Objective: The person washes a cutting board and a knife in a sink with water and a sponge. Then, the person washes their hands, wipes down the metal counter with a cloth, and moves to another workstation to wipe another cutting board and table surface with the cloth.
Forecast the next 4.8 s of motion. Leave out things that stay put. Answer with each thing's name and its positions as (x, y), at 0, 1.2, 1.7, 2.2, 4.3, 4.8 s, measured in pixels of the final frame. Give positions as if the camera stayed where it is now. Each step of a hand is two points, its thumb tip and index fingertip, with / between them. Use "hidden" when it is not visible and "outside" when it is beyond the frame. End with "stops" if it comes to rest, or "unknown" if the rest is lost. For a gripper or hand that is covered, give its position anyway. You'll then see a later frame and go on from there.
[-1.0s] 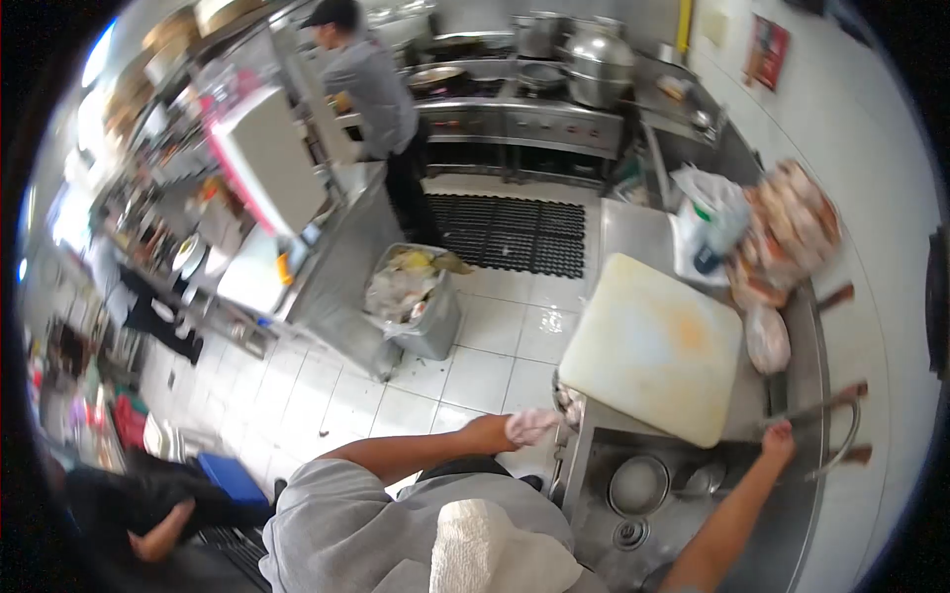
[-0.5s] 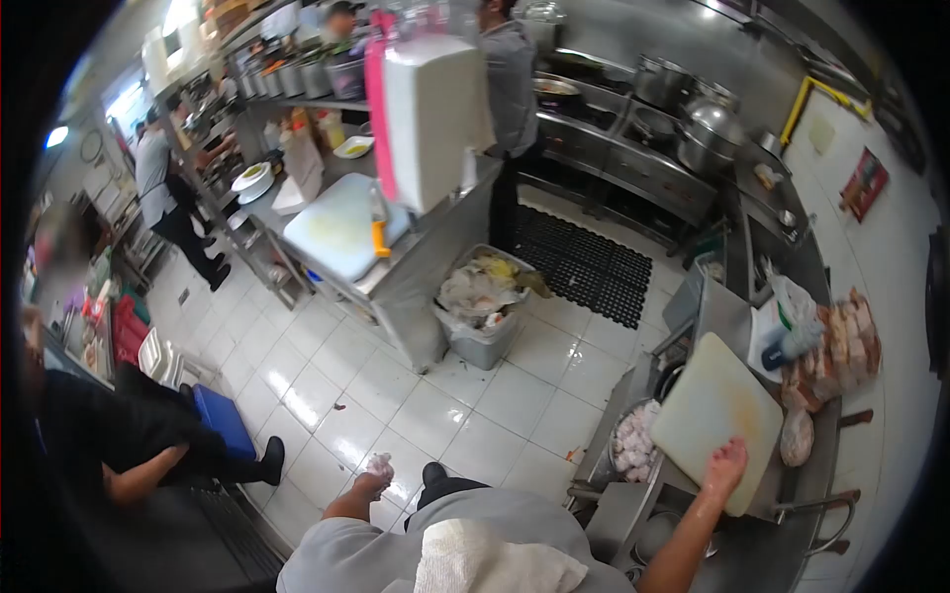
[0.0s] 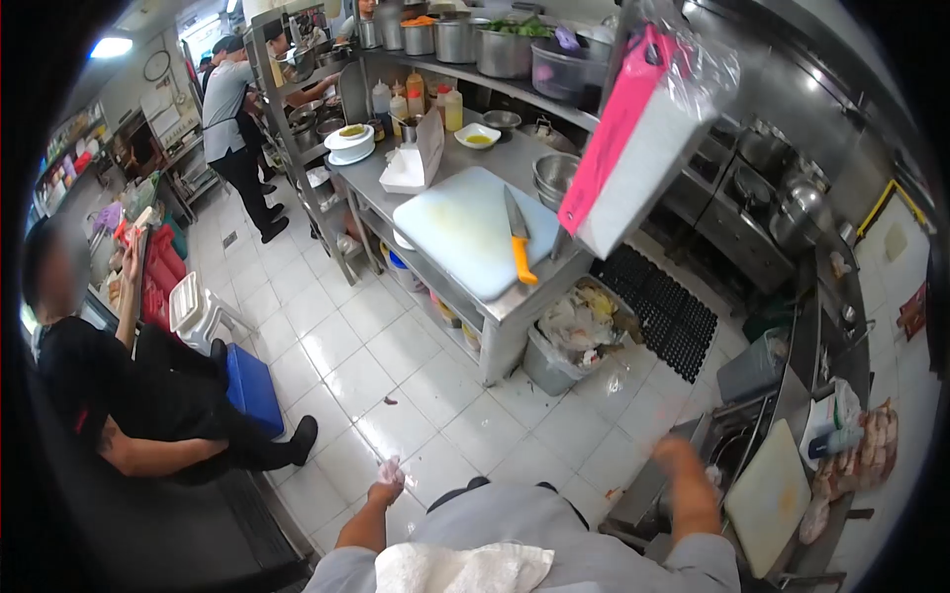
pink cloth: (390, 473) (456, 234) (456, 222) (479, 190) (459, 164) (459, 164)
left hand: (398, 473)/(393, 457) (348, 396)/(347, 394) (300, 268)/(301, 275) (321, 328)/(323, 334) unknown
right hand: (657, 441)/(664, 445) (453, 219)/(460, 217) (449, 209)/(461, 207) (472, 177)/(482, 175) unknown

